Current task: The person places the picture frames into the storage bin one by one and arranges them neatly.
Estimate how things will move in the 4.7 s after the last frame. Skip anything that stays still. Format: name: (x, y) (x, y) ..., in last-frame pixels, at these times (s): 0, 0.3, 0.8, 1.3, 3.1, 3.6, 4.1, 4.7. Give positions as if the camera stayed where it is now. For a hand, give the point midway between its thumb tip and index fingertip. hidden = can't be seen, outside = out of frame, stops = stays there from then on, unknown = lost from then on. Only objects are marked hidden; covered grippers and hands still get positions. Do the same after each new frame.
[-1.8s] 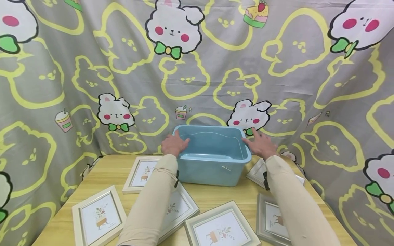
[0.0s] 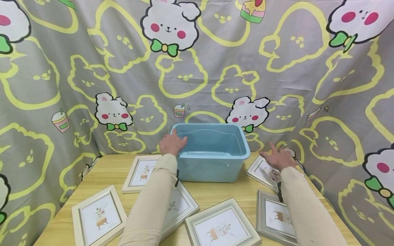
right hand: (267, 148) (270, 153) (270, 160) (272, 163) (291, 173) (295, 172) unknown

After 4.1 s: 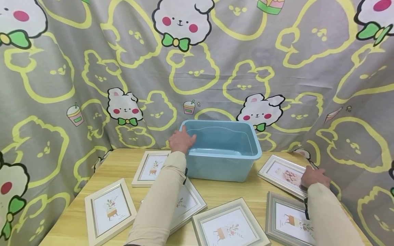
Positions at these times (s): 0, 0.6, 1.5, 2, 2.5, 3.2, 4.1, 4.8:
white picture frame with pink flower print: (288, 176) (290, 176) (289, 175) (291, 174) (291, 173) (291, 170) (291, 168) (291, 166)

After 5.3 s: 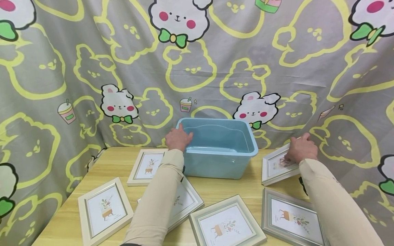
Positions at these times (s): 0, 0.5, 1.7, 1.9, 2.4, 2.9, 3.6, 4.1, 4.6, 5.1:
white picture frame with pink flower print: (286, 162) (285, 160) (289, 160) (290, 160) (291, 160) (288, 159) (288, 158) (287, 156) (288, 155) (288, 153)
right hand: (292, 151) (291, 150) (294, 140) (298, 141) (303, 142) (298, 139) (293, 138) (291, 136) stops

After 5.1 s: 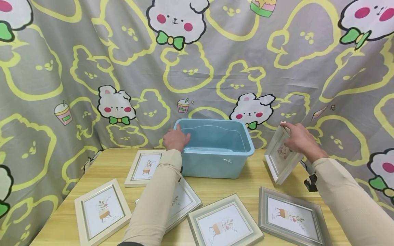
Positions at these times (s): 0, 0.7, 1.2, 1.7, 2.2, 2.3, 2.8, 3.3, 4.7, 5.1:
white picture frame with pink flower print: (283, 152) (281, 148) (277, 144) (275, 140) (273, 134) (273, 133) (270, 129) (268, 125) (266, 116) (261, 115)
right hand: (287, 134) (283, 130) (280, 126) (279, 120) (277, 114) (277, 113) (276, 107) (276, 103) (277, 91) (273, 90)

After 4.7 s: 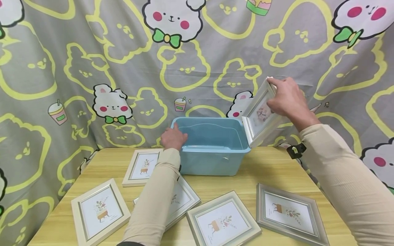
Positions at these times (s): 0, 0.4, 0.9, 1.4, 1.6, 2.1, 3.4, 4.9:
white picture frame with pink flower print: (262, 113) (258, 113) (253, 116) (252, 120) (251, 121) (248, 124) (245, 129) (240, 134)
right hand: (273, 89) (269, 88) (265, 91) (263, 97) (261, 99) (256, 101) (252, 111) (245, 118)

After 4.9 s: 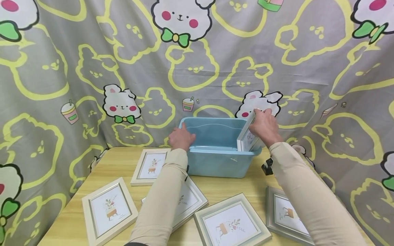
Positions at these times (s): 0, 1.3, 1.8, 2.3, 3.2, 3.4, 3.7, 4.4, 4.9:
right hand: (255, 118) (251, 124) (249, 129) (248, 130) (249, 131) (249, 132) (250, 132) (247, 127) (246, 127)

